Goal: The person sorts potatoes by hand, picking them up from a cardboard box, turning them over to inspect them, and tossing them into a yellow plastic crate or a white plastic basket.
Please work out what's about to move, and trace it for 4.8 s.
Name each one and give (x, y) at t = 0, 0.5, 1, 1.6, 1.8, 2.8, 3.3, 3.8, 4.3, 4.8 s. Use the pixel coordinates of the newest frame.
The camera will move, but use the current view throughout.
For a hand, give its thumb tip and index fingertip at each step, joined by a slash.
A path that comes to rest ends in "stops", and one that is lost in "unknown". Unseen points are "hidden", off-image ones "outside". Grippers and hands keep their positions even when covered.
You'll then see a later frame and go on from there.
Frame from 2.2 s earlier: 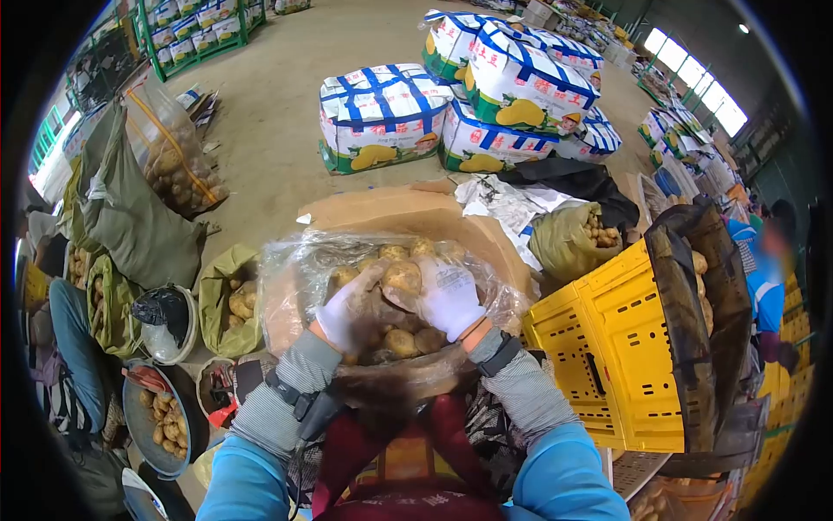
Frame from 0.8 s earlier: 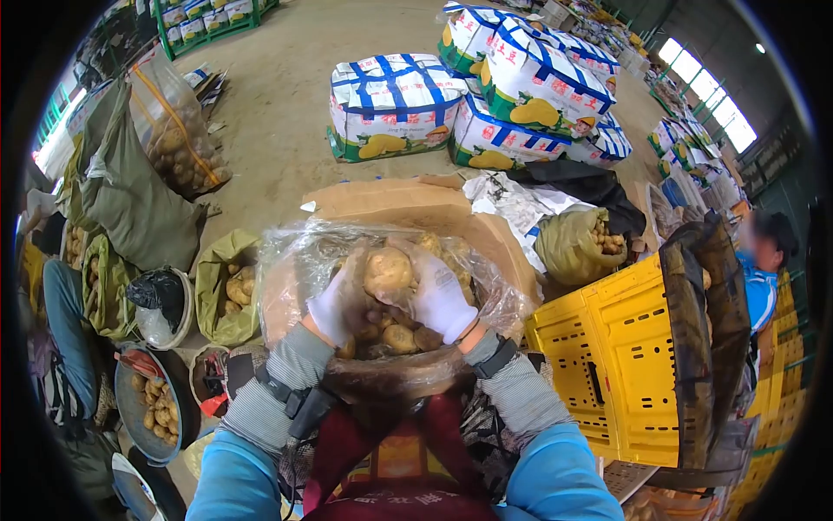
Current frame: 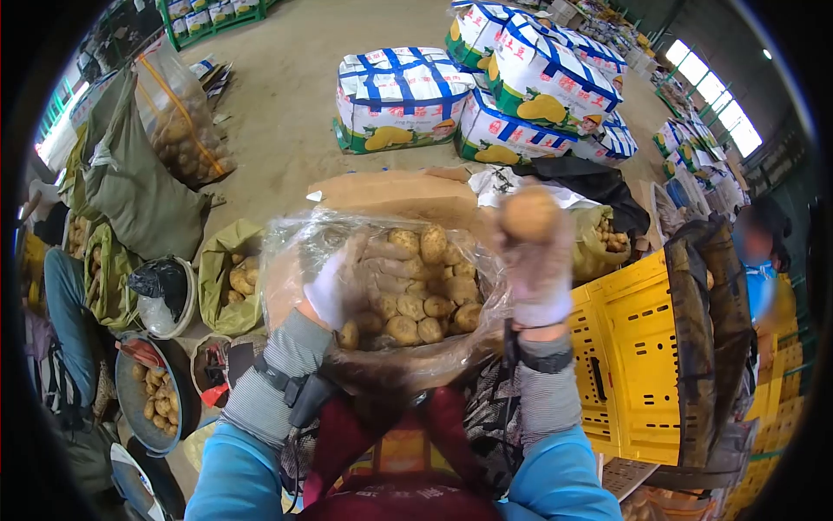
small yellow potato: hidden hidden hidden hidden hidden (458, 246) (632, 214) hidden hidden hidden
medium yellow potato: hidden hidden hidden hidden hidden (390, 268) (374, 254) (388, 245) (402, 248) (393, 261)
left hand: (366, 232)/(404, 256) (308, 217)/(348, 221) (265, 210)/(304, 215) (270, 216)/(312, 221) (272, 215)/(311, 221) (377, 248)/(389, 241) (358, 229)/(377, 225) (384, 251)/(397, 233) (377, 234)/(405, 246) (383, 236)/(388, 247)
right hand: (560, 212)/(527, 189) (488, 221)/(477, 237) (353, 311)/(351, 306) (370, 320)/(372, 311) (368, 324)/(370, 320) (474, 227)/(441, 238) (602, 192)/(591, 192) (403, 260)/(433, 210) (418, 240)/(412, 229) (376, 272)/(400, 234)

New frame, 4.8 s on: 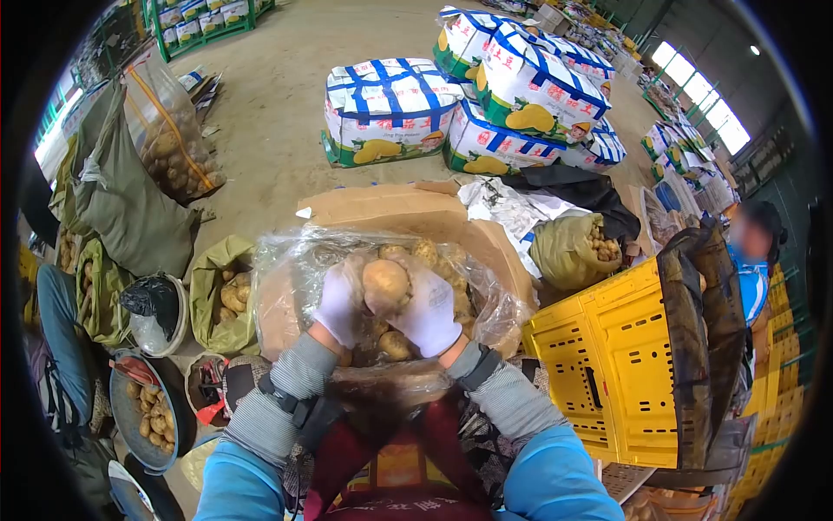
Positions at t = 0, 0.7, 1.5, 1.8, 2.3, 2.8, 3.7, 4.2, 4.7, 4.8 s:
medium yellow potato: (385, 283) (402, 265) (391, 278) (387, 276) (399, 277) (425, 274) hidden hidden hidden hidden
left hand: (374, 258)/(379, 268) (377, 264)/(395, 256) (378, 290)/(392, 269) (364, 269)/(389, 270) (385, 274)/(386, 256) (364, 255)/(379, 263) (315, 256)/(334, 249) (299, 239)/(315, 237) (384, 284)/(383, 255) (396, 298)/(397, 262)
right hand: (368, 296)/(391, 256) (382, 281)/(416, 237) (382, 285)/(398, 253) (419, 247)/(416, 239) (411, 261)/(407, 255) (426, 256)/(410, 250) (486, 265)/(490, 262) (422, 316)/(420, 310) (408, 304)/(412, 239) (400, 308)/(421, 248)

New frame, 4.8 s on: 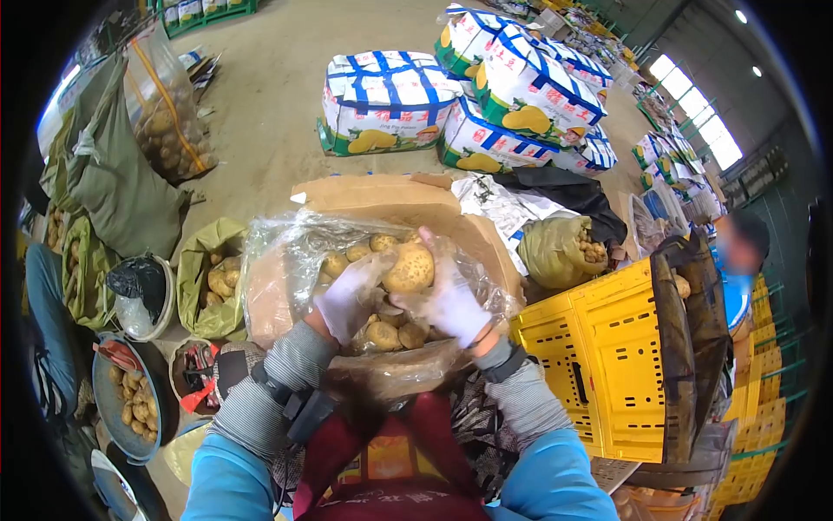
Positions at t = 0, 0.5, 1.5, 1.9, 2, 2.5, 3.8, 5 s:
large round yellow potato: (409, 268) (401, 264) (390, 272) (396, 268) (396, 266) (397, 261) hidden hidden
left hand: (399, 284)/(400, 248) (393, 269)/(401, 255) (383, 242)/(392, 242) (367, 238)/(374, 252) (364, 236)/(378, 249) (393, 258)/(383, 242) (353, 250)/(356, 242) (421, 303)/(419, 266)
right hand: (399, 295)/(422, 236) (387, 277)/(410, 230) (380, 294)/(394, 237) (397, 275)/(410, 244) (399, 270)/(412, 242) (420, 249)/(407, 252) (537, 242)/(529, 254) (412, 268)/(432, 252)

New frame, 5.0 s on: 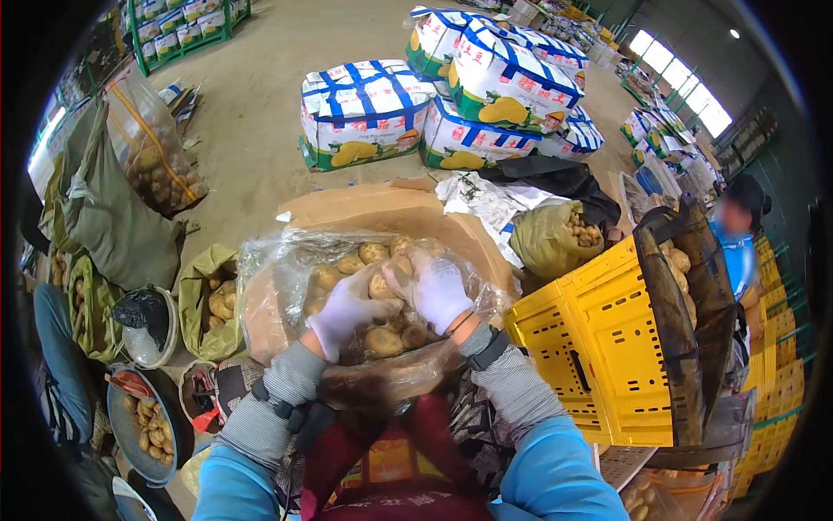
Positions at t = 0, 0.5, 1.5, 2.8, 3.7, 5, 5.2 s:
oval yellow potato: (388, 280) (384, 269) (368, 275) (368, 265) (701, 309) hidden hidden
left hand: (397, 307)/(394, 270) (374, 284)/(372, 244) (347, 253)/(378, 271) (342, 254)/(358, 259) (335, 258)/(346, 262) (377, 283)/(372, 247) (389, 296)/(383, 247)
right hand: (387, 273)/(407, 255) (377, 269)/(393, 255) (390, 240)/(394, 242) (375, 258)/(384, 239) (694, 239)/(656, 193) (398, 256)/(397, 245) (389, 264)/(404, 245)

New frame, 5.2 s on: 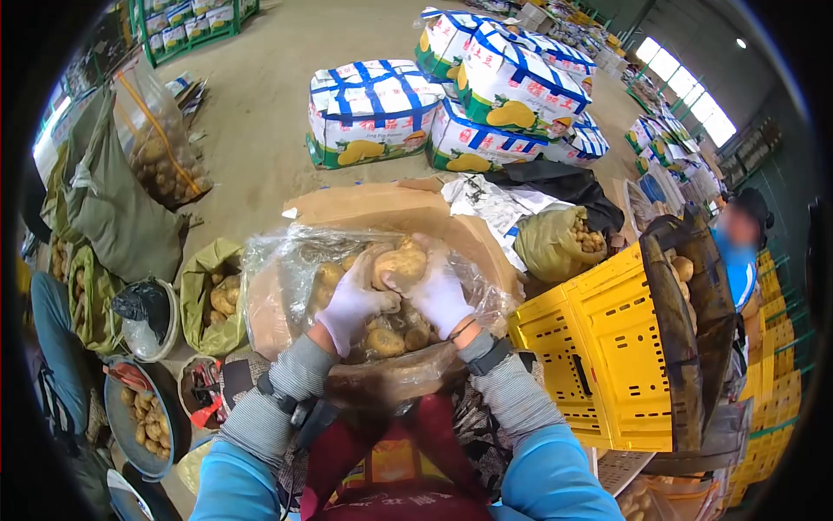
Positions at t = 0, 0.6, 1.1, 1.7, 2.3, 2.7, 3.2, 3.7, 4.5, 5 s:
large oval yellow potato: (400, 266) (382, 266) (388, 264) (380, 267) (379, 260) (651, 211) hidden hidden hidden hidden
long smooth yellow potato: (384, 341) (384, 341) (384, 341) (384, 341) (384, 341) (384, 341) (384, 341) (381, 342) (395, 275) (391, 263)
left hand: (398, 296)/(392, 247) (387, 280)/(379, 243) (360, 248)/(386, 259) (348, 248)/(358, 254) (342, 254)/(358, 261) (336, 238)/(377, 251) (284, 236)/(326, 237) (261, 227)/(300, 229) (388, 285)/(404, 273) (392, 292)/(379, 236)
right hand: (398, 264)/(413, 245) (388, 251)/(399, 246) (405, 245)/(409, 242) (379, 276)/(396, 247) (390, 261)/(409, 216) (680, 238)/(641, 195) (397, 275)/(404, 295) (379, 344)/(383, 336) (406, 248)/(421, 233) (401, 243)/(408, 230)

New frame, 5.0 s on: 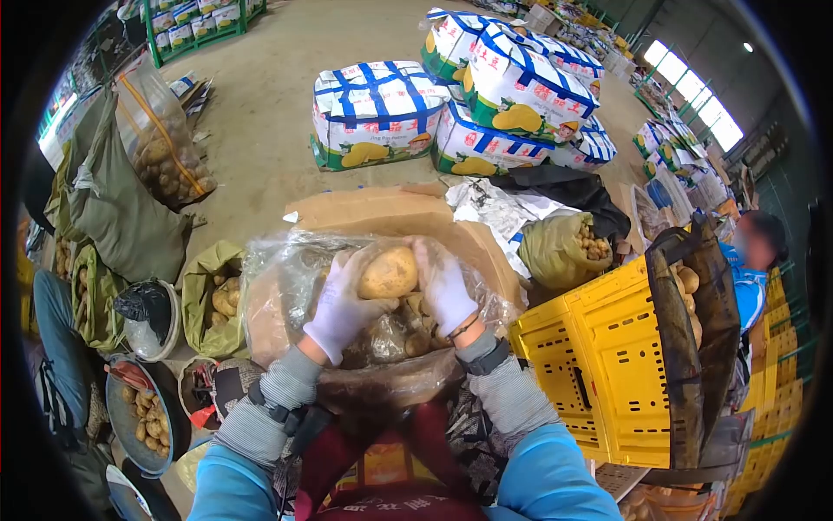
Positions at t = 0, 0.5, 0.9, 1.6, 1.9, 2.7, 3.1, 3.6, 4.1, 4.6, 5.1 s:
long smooth yellow potato: (388, 275) (385, 273) (380, 279) (366, 293) (580, 223) hidden hidden hidden hidden hidden hidden
very large yellow potato: hidden hidden hidden hidden hidden hidden hidden hidden (351, 277) (388, 282) (398, 282)
left hand: (388, 304)/(377, 247) (379, 299)/(369, 245) (389, 313)/(371, 248) (357, 272)/(361, 255) (327, 256)/(341, 246) (295, 244)/(311, 240) (310, 249)/(325, 239) (318, 250)/(335, 241) (312, 252)/(316, 246) (365, 269)/(382, 258) (397, 303)/(382, 245)
right hand: (399, 254)/(407, 240) (410, 244)/(399, 245) (411, 253)/(402, 248) (369, 303)/(373, 265) (609, 238)/(582, 202) (332, 336)/(331, 322) (331, 329)/(330, 315) (334, 325)/(333, 311) (353, 282)/(357, 267) (400, 269)/(406, 253) (425, 246)/(406, 244)

